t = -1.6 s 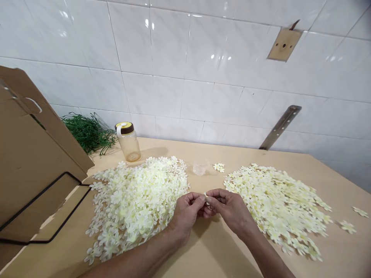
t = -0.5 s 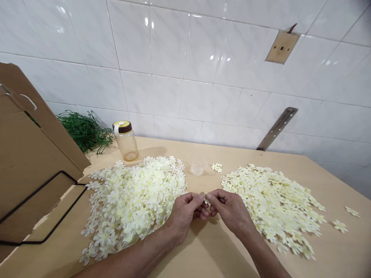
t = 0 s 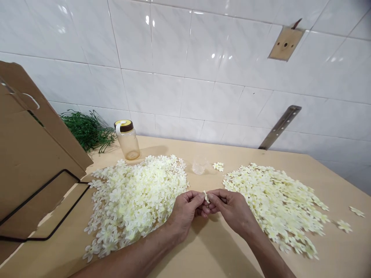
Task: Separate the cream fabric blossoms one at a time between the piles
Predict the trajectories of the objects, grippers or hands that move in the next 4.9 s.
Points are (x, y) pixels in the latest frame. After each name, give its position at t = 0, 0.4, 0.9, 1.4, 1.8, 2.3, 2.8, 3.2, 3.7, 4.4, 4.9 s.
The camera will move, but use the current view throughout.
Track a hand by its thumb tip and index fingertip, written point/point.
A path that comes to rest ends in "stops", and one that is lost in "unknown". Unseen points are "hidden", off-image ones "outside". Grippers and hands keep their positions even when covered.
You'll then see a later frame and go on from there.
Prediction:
small stack of cream fabric blossoms: (206, 197) (207, 198) (207, 198) (208, 198) (208, 198) (209, 197) (209, 198) (211, 200) (205, 195) (208, 195) (210, 206)
left hand: (205, 194)/(208, 201) (208, 193)/(208, 203) (209, 195)/(209, 203) (207, 196)/(210, 203) (207, 196)/(209, 203) (209, 196)/(209, 203) (208, 197)/(207, 204) (209, 197)/(209, 206) (206, 193)/(206, 202) (207, 196)/(206, 203) (212, 199)/(208, 209)
right hand: (209, 195)/(204, 199) (211, 199)/(210, 212) (211, 197)/(207, 207) (213, 193)/(210, 203) (211, 195)/(210, 201) (213, 192)/(212, 204) (221, 185)/(222, 197) (217, 188)/(214, 179) (208, 195)/(206, 198) (219, 185)/(219, 195) (210, 196)/(207, 181)

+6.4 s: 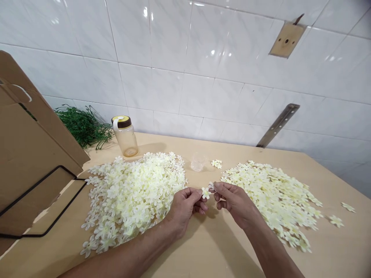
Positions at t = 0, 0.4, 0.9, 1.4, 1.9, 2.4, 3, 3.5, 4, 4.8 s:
small stack of cream fabric blossoms: (206, 193) (207, 204) (202, 192) (203, 193) (203, 192) (205, 193) stops
right hand: (216, 184)/(214, 194) (208, 195)/(205, 177) (205, 193)/(205, 194) (208, 191)/(207, 197) (205, 193)/(204, 195) (208, 190)/(205, 198) (208, 191)/(208, 203) (207, 190)/(211, 202) (206, 191)/(205, 197) (216, 183)/(215, 194)

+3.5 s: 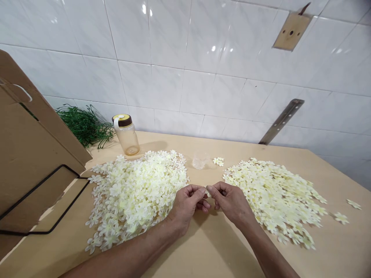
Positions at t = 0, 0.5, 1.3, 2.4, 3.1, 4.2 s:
right hand: (209, 188)/(213, 200) (208, 189)/(207, 195) (217, 181)/(217, 192) (209, 188)/(207, 194) (210, 187)/(210, 199) (210, 188)/(211, 198)

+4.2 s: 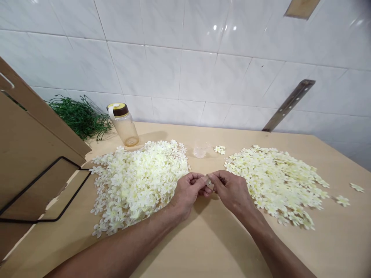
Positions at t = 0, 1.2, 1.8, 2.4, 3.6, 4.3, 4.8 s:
cream fabric blossom cluster: hidden hidden hidden (213, 172) (218, 168) (224, 183) hidden
left hand: (210, 176)/(207, 179) (212, 175)/(208, 178) (209, 175)/(207, 178) (209, 175)/(207, 180) (214, 182)/(211, 187) (208, 178)/(207, 184) (210, 180)/(207, 184)
right hand: (212, 174)/(212, 184) (214, 173)/(213, 182) (212, 175)/(211, 178) (218, 172)/(215, 175) (221, 169)/(217, 172) (227, 179)/(225, 179) (213, 184)/(212, 189)

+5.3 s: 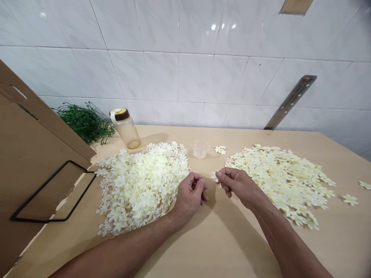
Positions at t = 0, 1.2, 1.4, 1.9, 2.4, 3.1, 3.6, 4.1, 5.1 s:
small stack of cream fabric blossoms: (215, 177) (213, 186) (211, 184) (211, 177) (212, 176) (207, 183) (206, 181) (206, 179) hidden
left hand: (205, 179)/(204, 185) (212, 183)/(211, 186) (210, 180)/(209, 186) (204, 178)/(205, 185) (205, 178)/(205, 185) (204, 180)/(205, 186) (202, 179)/(203, 184) (201, 178)/(202, 183) (197, 167)/(199, 172)
right hand: (216, 174)/(219, 184) (211, 179)/(218, 192) (212, 184)/(218, 194) (216, 181)/(219, 187) (218, 177)/(217, 186) (208, 190)/(213, 199) (203, 186)/(209, 196) (208, 184)/(210, 190) (215, 170)/(218, 178)

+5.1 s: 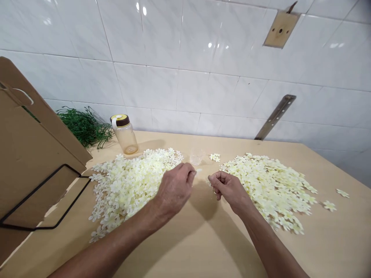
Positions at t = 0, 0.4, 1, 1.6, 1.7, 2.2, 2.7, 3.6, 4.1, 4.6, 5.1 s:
cream fabric blossom cluster: hidden hidden (218, 191) (207, 189) (206, 189) (203, 190) (202, 186) (202, 185) (199, 184) (200, 182) (203, 185)
cream fabric blossom: hidden hidden hidden hidden hidden hidden hidden (199, 181) (192, 171) hidden hidden
left hand: (194, 173)/(195, 178) (171, 155)/(169, 150) (195, 203)/(195, 208) (207, 186)/(204, 190) (207, 185)/(203, 188) (200, 187)/(200, 188) (199, 182)/(199, 183) (204, 184)/(203, 187) (193, 172)/(192, 178) (204, 183)/(197, 187) (202, 181)/(200, 185)
right hand: (210, 176)/(213, 185) (209, 179)/(206, 175) (219, 192)/(221, 193) (204, 193)/(208, 189) (205, 193)/(208, 187) (204, 188)/(205, 197) (204, 185)/(209, 193) (204, 180)/(208, 195) (202, 182)/(201, 188) (203, 182)/(206, 195) (204, 182)/(208, 193)

